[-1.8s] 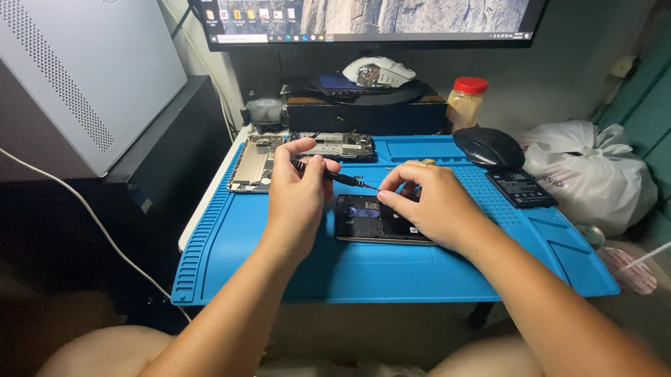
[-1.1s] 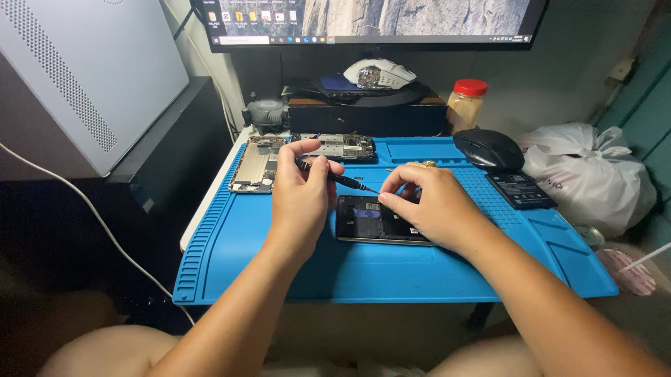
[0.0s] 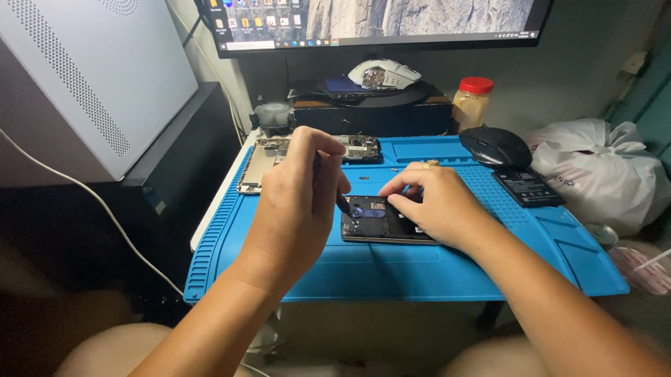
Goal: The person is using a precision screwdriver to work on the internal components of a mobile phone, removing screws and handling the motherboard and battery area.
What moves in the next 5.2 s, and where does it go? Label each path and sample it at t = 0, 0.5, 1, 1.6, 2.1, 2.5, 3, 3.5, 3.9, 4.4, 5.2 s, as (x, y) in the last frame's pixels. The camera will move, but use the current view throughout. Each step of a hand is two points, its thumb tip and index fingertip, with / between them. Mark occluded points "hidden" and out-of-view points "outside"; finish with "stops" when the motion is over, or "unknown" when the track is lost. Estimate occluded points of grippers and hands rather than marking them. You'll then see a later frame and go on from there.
black precision screwdriver: (334, 191) (364, 192) (375, 191) (392, 200) (376, 186) (327, 181) (342, 192) (337, 195) (333, 177) (342, 169) (350, 167)
left hand: (333, 156)/(337, 158) (366, 154)/(369, 163) (382, 160)/(381, 165) (407, 152)/(380, 166) (384, 165)/(397, 161) (315, 164)/(333, 152) (337, 173)/(353, 168) (326, 173)/(340, 164) (316, 158)/(325, 149) (326, 148)/(332, 141) (335, 144)/(343, 138)
right hand: (391, 198)/(380, 198) (391, 198)/(381, 199) (390, 198)/(385, 203) (393, 198)/(415, 216) (391, 197)/(390, 199) (392, 197)/(386, 196) (394, 195)/(384, 195) (392, 195)/(385, 194) (384, 206)/(374, 197) (382, 202)/(380, 200) (381, 201)/(384, 204)

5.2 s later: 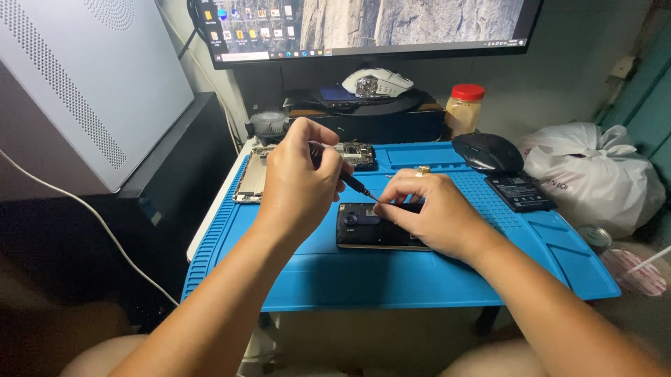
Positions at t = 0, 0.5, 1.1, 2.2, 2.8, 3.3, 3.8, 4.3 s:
black precision screwdriver: (344, 176) (352, 178) (360, 188) (380, 199) (380, 205) stops
left hand: (329, 153)/(337, 147) (339, 147)/(346, 138) (356, 152)/(366, 145) (390, 160)/(395, 169) (393, 163)/(402, 166) (394, 165)/(405, 164) (387, 173)/(403, 169) (391, 172)/(403, 169)

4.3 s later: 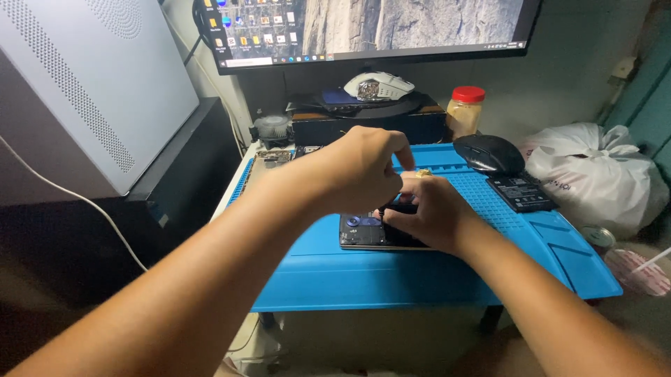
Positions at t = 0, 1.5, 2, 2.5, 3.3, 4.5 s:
black precision screwdriver: (382, 210) (372, 196) (359, 204) (365, 207) hidden (384, 221)
left hand: (391, 173)/(404, 171) (367, 162)/(389, 152) (353, 178)/(373, 168) (360, 177)/(377, 165) (408, 192)/(408, 188) (384, 175)/(412, 179)
right hand: (371, 209)/(385, 212) (376, 213)/(382, 207) (379, 214)/(377, 205) (378, 216)/(377, 206) (389, 213)/(406, 215) (390, 213)/(397, 216)

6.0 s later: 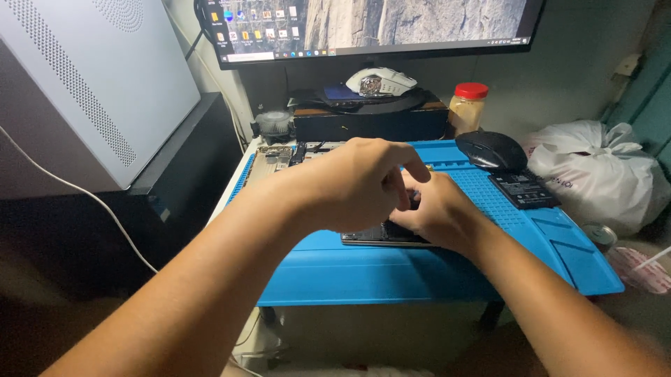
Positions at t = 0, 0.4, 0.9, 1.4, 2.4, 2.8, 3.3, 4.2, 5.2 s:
black precision screwdriver: hidden (385, 217) (340, 200) (298, 183) (300, 196) (297, 194) (297, 194) (293, 192) (280, 172)
black smartphone with back cover off: (398, 227) (398, 227) (398, 227) (398, 227) (405, 223) (406, 220) (398, 190) (397, 225) (387, 229)
left hand: (375, 180)/(424, 180) (385, 174)/(416, 183) (388, 176)/(417, 178) (296, 156)/(302, 143) (304, 165)/(316, 180) (295, 165)/(312, 176) (298, 166)/(314, 177) (290, 162)/(308, 171) (287, 173)/(280, 153)
right hand: (383, 214)/(384, 192) (390, 211)/(400, 213) (389, 210)/(384, 206) (379, 206)/(375, 204) (360, 243)/(361, 198) (355, 243)/(366, 203) (385, 145)/(394, 129) (409, 238)/(424, 185) (369, 251)/(378, 203)

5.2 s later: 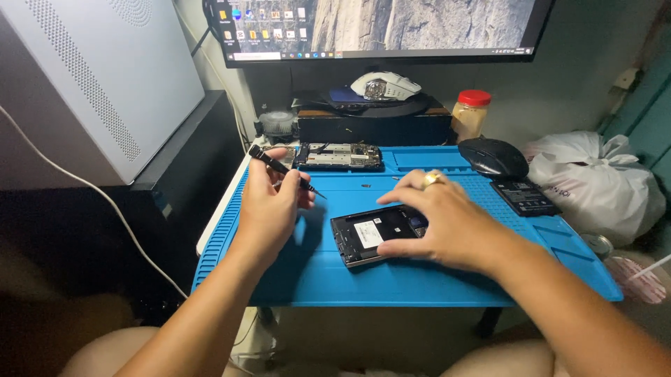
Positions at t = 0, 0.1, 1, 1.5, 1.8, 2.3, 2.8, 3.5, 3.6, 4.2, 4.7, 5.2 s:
black precision screwdriver: (285, 172) (288, 171) (302, 177) (321, 175) (340, 172) (333, 172) (334, 169) (331, 168) (331, 166) (309, 163) (299, 148) (287, 157)
left hand: (293, 173)/(285, 153) (296, 173)/(282, 150) (309, 182)/(278, 138) (323, 182)/(312, 126) (338, 182)/(354, 128) (332, 171)/(336, 123) (336, 174)/(341, 121) (334, 180)/(335, 120) (335, 183)/(335, 118) (314, 169)/(302, 132) (311, 159)/(302, 150) (302, 165)/(284, 138)

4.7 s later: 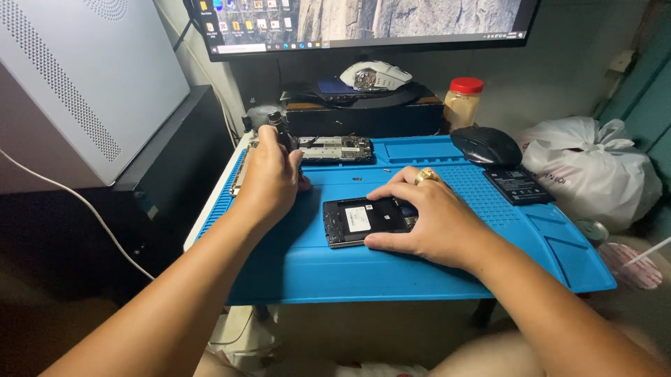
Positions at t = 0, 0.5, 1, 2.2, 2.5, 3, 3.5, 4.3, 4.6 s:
black precision screwdriver: (287, 142) (273, 152) (308, 166) (325, 162) (325, 163) (325, 162) (324, 161) (304, 169) (345, 161)
left hand: (300, 153)/(290, 144) (289, 160)/(270, 132) (317, 171)/(282, 125) (322, 167)/(313, 116) (322, 168)/(312, 116) (322, 166)/(316, 116) (325, 164)/(314, 111) (306, 169)/(278, 133) (344, 163)/(358, 114)

